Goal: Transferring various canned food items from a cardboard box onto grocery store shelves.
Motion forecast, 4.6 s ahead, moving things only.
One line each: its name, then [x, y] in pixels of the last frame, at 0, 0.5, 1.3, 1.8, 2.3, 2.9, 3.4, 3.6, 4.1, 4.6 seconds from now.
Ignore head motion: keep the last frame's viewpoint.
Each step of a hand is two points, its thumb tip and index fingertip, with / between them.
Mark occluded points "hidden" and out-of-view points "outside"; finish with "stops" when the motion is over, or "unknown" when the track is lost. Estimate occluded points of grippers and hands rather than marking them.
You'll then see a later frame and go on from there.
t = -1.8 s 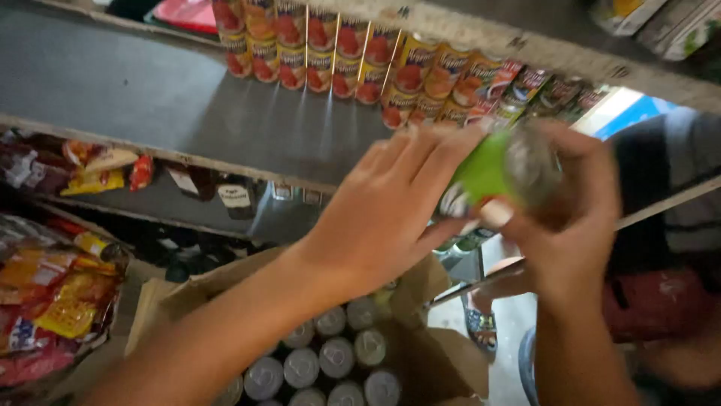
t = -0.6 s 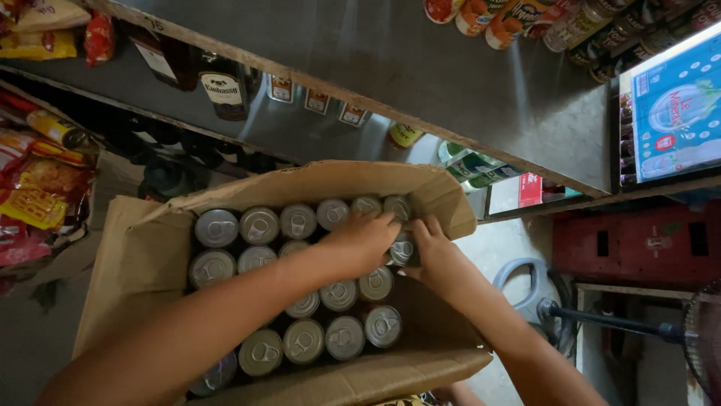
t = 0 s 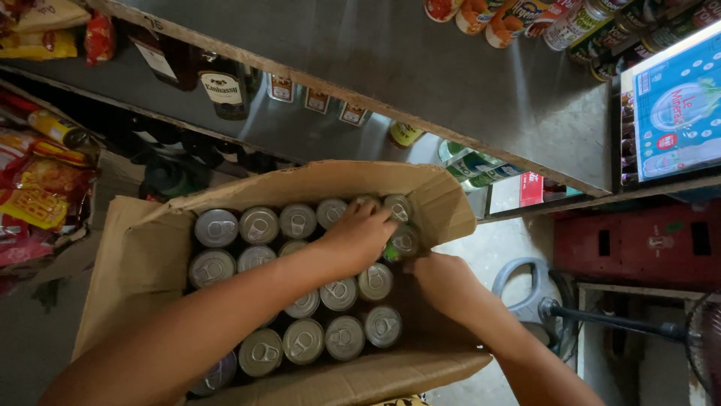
left hand: [375, 240]/[387, 230] [368, 248]/[386, 230] [382, 252]/[402, 238] [405, 225]/[423, 201] outside unknown
right hand: [424, 278]/[425, 281] [422, 283]/[410, 273] [419, 286]/[406, 270] [422, 296]/[412, 269] outside outside outside outside outside unknown

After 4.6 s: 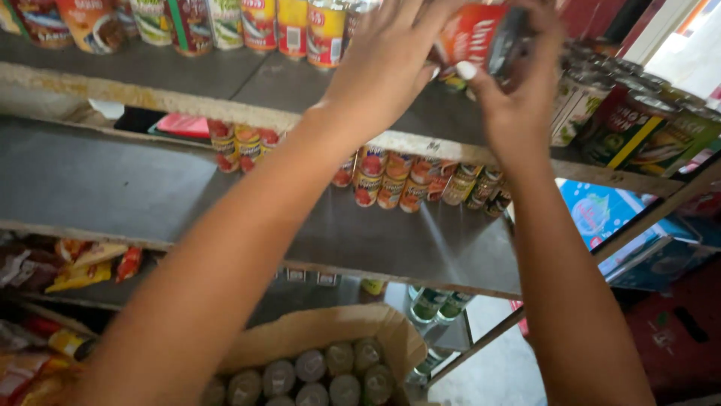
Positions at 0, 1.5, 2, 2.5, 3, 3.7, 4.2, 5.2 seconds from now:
red Uni Pak can: [482, 39] outside outside [379, 405] outside stops
white Young's Town can: [569, 111] [569, 111] [569, 111] [569, 111] [569, 111] [569, 111] [569, 111] [569, 89]
left hand: [427, 66]/outside [348, 405]/[374, 379] [346, 390]/[363, 382] [346, 393]/[366, 379] [343, 392]/[366, 381] [361, 389]/[375, 362] [412, 283]/[432, 251] [530, 110]/[567, 42]
right hand: [458, 73]/[512, 14] outside/[381, 376] outside/[373, 383] outside/[378, 400] outside outside [449, 307]/[422, 283] [598, 96]/[619, 44]

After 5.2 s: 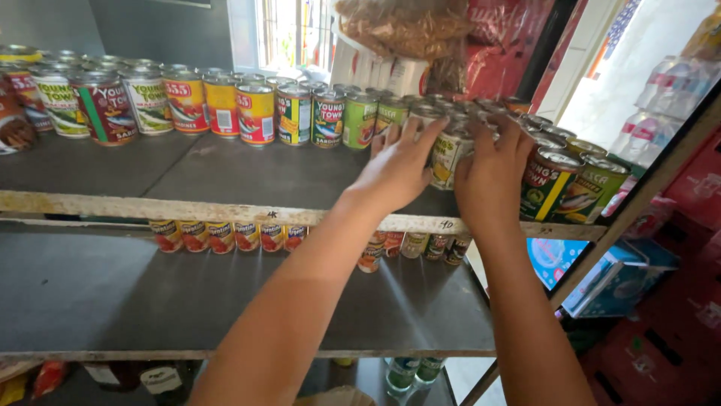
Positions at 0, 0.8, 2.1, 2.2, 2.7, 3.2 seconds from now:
white Young's Town can: [451, 156] [447, 158] [333, 398] outside outside outside
left hand: [427, 174]/[442, 119] [424, 170]/[433, 133] outside/[322, 371] outside/[322, 397] outside outside
right hand: [473, 160]/[476, 121] [435, 171]/[462, 149] outside/[380, 325] outside/[361, 352] outside outside

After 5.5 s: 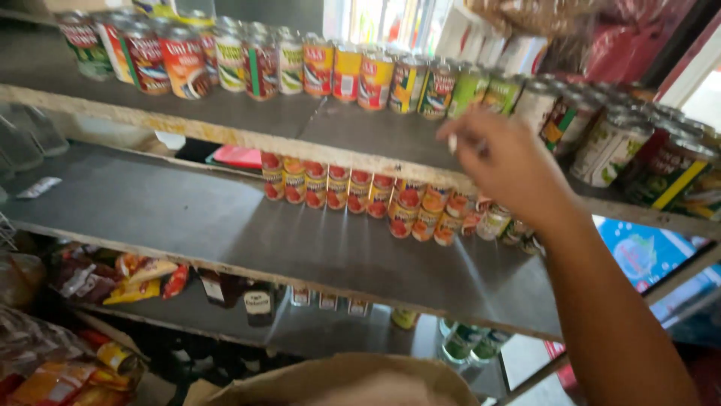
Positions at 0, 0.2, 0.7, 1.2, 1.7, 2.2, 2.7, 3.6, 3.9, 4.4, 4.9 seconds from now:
yellow and red 555 can: [375, 82] [375, 82] [375, 82] [375, 82] [388, 83] [395, 54] [354, 231] [265, 398] [267, 392] [262, 388] [260, 391]
right hand: [461, 149]/[445, 137] [449, 71]/[445, 63] [409, 82]/[408, 54] [422, 94]/[399, 54] [387, 99]/[400, 76] [397, 77]/[416, 52] [382, 227]/[419, 183] outside/[306, 402] outside/[291, 401] outside outside/[281, 402]

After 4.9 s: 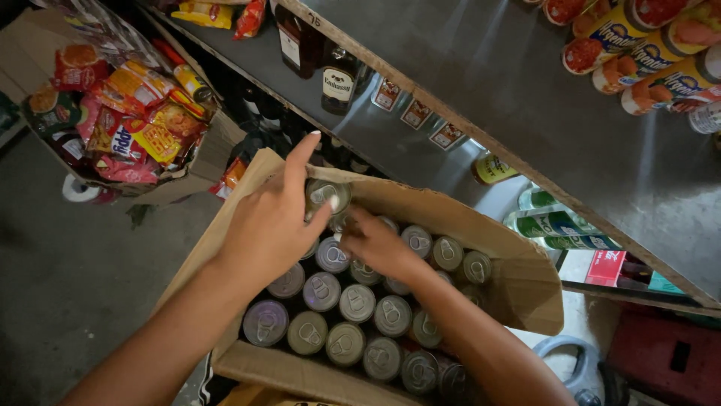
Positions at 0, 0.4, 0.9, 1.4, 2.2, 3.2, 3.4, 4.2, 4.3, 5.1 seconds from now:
left hand: [329, 209]/[306, 134] [332, 222]/[327, 147] [326, 223]/[319, 150] [329, 220]/[324, 154] [324, 225]/[323, 163] [322, 213]/[311, 139] [306, 192]/[298, 139] [314, 200]/[309, 151] stops
right hand: [342, 243]/[337, 209] [339, 242]/[336, 203] [341, 248]/[336, 211] [339, 243]/[334, 211] [334, 248]/[328, 211] [325, 224]/[346, 190] [327, 223]/[347, 190] [326, 225]/[347, 184] [327, 226]/[349, 187] [324, 223]/[345, 189]

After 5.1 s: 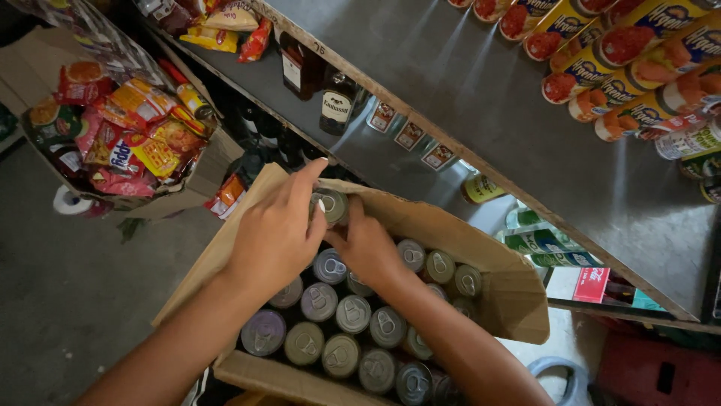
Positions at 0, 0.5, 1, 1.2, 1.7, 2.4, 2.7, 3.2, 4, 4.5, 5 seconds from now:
yellow and red 555 can: [329, 208] [334, 207] [355, 231] [355, 231] [355, 231] [355, 231] [355, 231] [355, 231] [355, 231] hidden hidden
dark green can with yellow stripe: hidden hidden outside outside outside outside outside outside hidden [483, 218] [369, 220]
left hand: [320, 207]/[318, 160] [336, 204]/[336, 154] [475, 95]/[537, 13] outside outside outside outside outside unknown
right hand: [326, 232]/[347, 200] [353, 229]/[371, 209] [675, 80]/[678, 52] outside outside outside outside outside unknown

